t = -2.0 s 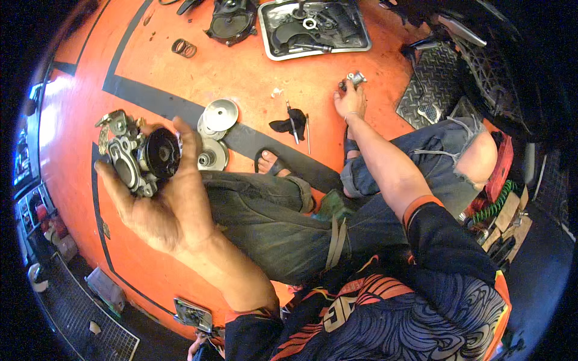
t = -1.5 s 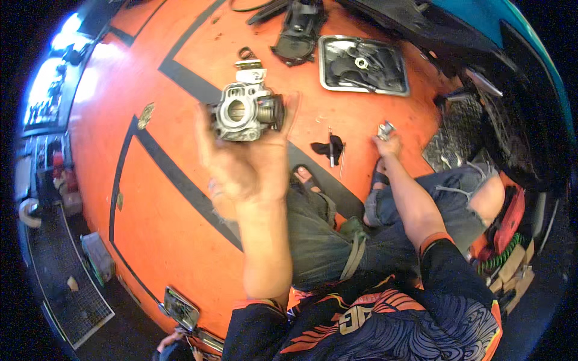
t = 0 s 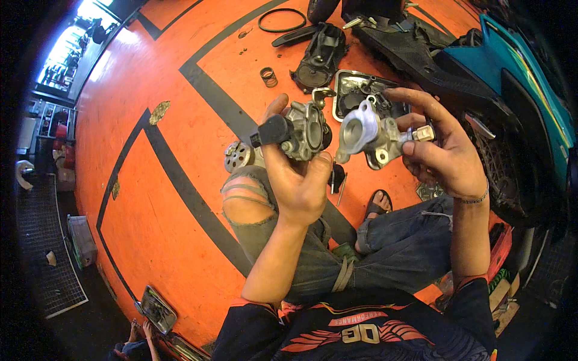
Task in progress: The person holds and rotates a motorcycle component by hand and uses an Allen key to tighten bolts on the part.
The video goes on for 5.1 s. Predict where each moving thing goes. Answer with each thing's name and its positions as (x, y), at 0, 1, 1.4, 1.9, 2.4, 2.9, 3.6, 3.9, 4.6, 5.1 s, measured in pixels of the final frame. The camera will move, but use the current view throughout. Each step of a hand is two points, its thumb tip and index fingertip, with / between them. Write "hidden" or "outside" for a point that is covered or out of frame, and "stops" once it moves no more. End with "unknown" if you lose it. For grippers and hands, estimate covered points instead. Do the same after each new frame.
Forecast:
metal throttle body with black sensor: (296, 132) (332, 137) (336, 124) (355, 127) (369, 145) (373, 152) (377, 154) (376, 155) (374, 152) (372, 150)
silver intake manifold with injector: (377, 135) (394, 143) (409, 120) (439, 112) (435, 137) (429, 146) (434, 150) (430, 149) (429, 151) (421, 144)
left hand: (320, 153)/(282, 101) (352, 163)/(323, 100) (348, 154)/(332, 107) (366, 154)/(347, 111) (390, 181)/(372, 130) (396, 188)/(373, 133) (401, 195)/(378, 133) (398, 193)/(376, 135) (392, 181)/(369, 133) (397, 186)/(364, 131)
right hand: (408, 150)/(395, 95) (425, 152)/(401, 125) (453, 117)/(417, 107) (479, 114)/(443, 96) (442, 162)/(457, 107) (420, 187)/(445, 120) (426, 188)/(452, 122) (424, 182)/(447, 125) (431, 173)/(433, 116) (420, 149)/(427, 112)

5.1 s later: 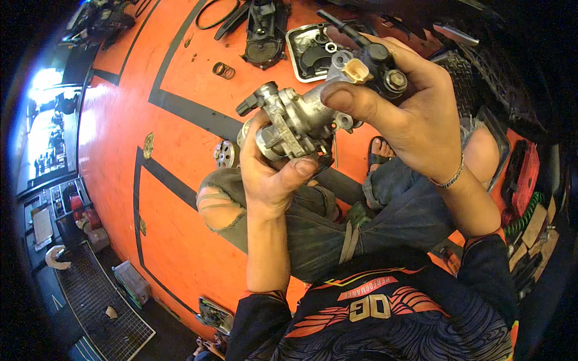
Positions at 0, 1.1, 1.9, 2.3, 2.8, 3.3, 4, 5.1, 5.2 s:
metal throttle body with black sensor: (282, 126) (276, 119) (294, 110) (292, 105) (321, 114) (338, 121) (308, 114) (284, 123) (286, 136)
silver intake manifold with injector: (336, 92) (315, 81) (321, 77) (322, 69) (328, 66) (326, 74) (322, 72) (324, 80) (329, 82)
left hand: (311, 164)/(281, 102) (313, 133)/(286, 100) (262, 116)/(294, 92) (276, 117)/(302, 91) (327, 143)/(319, 99) (354, 151)/(314, 106) (292, 121)/(309, 97) (320, 136)/(269, 95) (324, 140)/(237, 95)
right hand: (329, 102)/(334, 46) (324, 121)/(337, 27) (323, 87)/(327, 50) (335, 75)/(333, 43) (371, 21)/(319, 40) (366, 24)/(320, 42) (330, 58)/(321, 59) (331, 62)/(332, 49) (336, 60)/(335, 47)

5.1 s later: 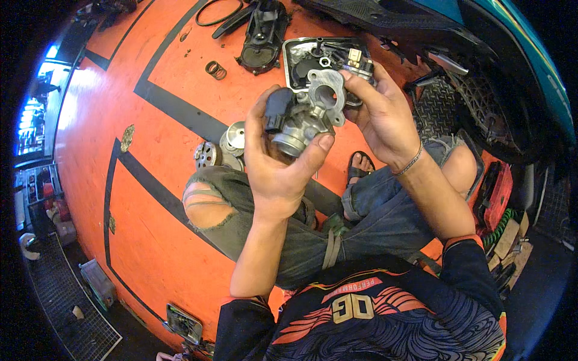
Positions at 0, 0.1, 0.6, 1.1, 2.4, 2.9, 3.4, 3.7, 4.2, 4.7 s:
metal throttle body with black sensor: (296, 122) (300, 134) (333, 167) (351, 185) (313, 176) (290, 140) (309, 161) (329, 220) (325, 225) (302, 211)
silver intake manifold with injector: (334, 88) (340, 90) (359, 117) (369, 133) (335, 120) (301, 106) (306, 135) (330, 200) (320, 199) (306, 181)
left hand: (333, 137)/(283, 93) (333, 142)/(261, 86) (320, 195)/(283, 107) (342, 255)/(330, 138) (358, 200)/(310, 130) (337, 154)/(286, 121) (351, 187)/(307, 141) (351, 238)/(328, 204) (331, 241)/(316, 210) (293, 228)/(275, 190)
right hand: (346, 73)/(345, 62) (353, 72)/(349, 60) (363, 90)/(370, 34) (374, 111)/(375, 42) (357, 150)/(338, 79) (327, 142)/(313, 115) (329, 160)/(332, 153) (345, 215)/(346, 210) (345, 219)/(343, 212) (323, 209)/(325, 199)

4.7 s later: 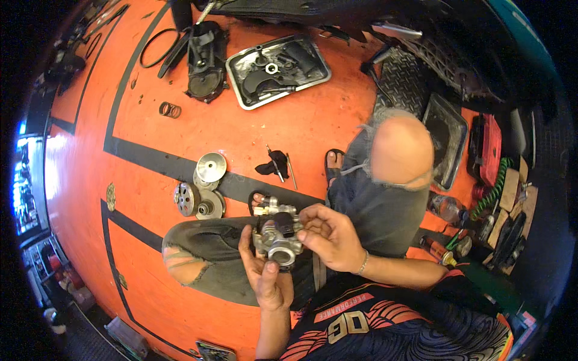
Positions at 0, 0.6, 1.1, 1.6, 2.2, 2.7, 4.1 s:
metal throttle body with black sensor: (278, 242) (251, 242) (307, 237) (302, 227) (326, 223) (295, 210) (288, 235)
silver intake manifold with injector: (275, 211) (249, 213) (295, 214) (286, 214) hidden hidden (268, 220)
left hand: (271, 265)/(249, 226) (234, 258)/(241, 232) (309, 246)/(278, 226) (315, 230)/(285, 214) (333, 232)/(323, 206) (310, 208)/(277, 198) (300, 239)/(274, 218)
right hand: (299, 234)/(299, 222) (262, 240)/(266, 227) (327, 232)/(325, 218) (331, 193)/(333, 183) (290, 150)/(292, 143) (224, 150)/(220, 145) (421, 134)/(418, 128)

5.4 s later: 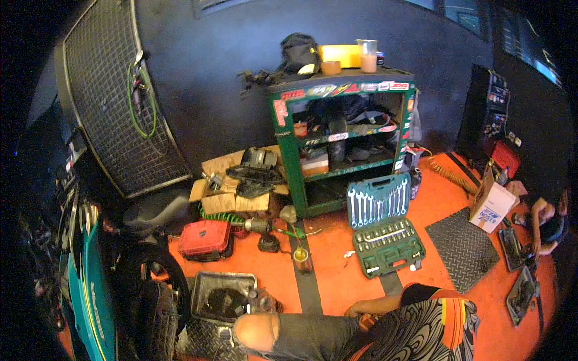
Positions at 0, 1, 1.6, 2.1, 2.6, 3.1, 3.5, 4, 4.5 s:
right hand: (352, 320)/(350, 320) (347, 333)/(346, 330) (337, 320)/(345, 316) (318, 314)/(323, 313) (252, 357)/(252, 356) outside outside outside (274, 335)/(278, 327)

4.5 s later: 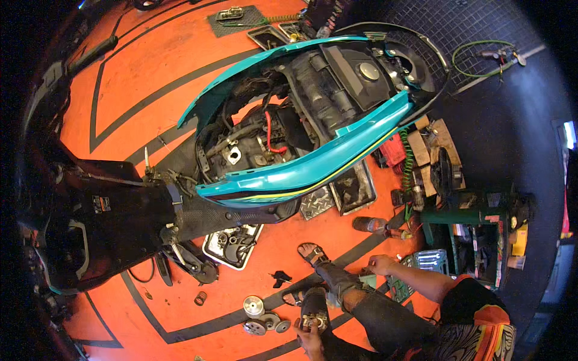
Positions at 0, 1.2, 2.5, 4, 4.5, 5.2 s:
metal throttle body with black sensor: (313, 322) (291, 302) outside hidden (65, 52) (137, 3)
silver intake manifold with injector: hidden hidden hidden hidden (70, 51) (144, 3)
left hand: (310, 322)/(293, 322) (301, 297)/(280, 296) outside unknown
right hand: (356, 265)/(359, 262) (395, 97)/(403, 86) (164, 271)/(172, 257) (65, 222)/(69, 229) (76, 150)/(76, 158) (87, 112)/(87, 114)

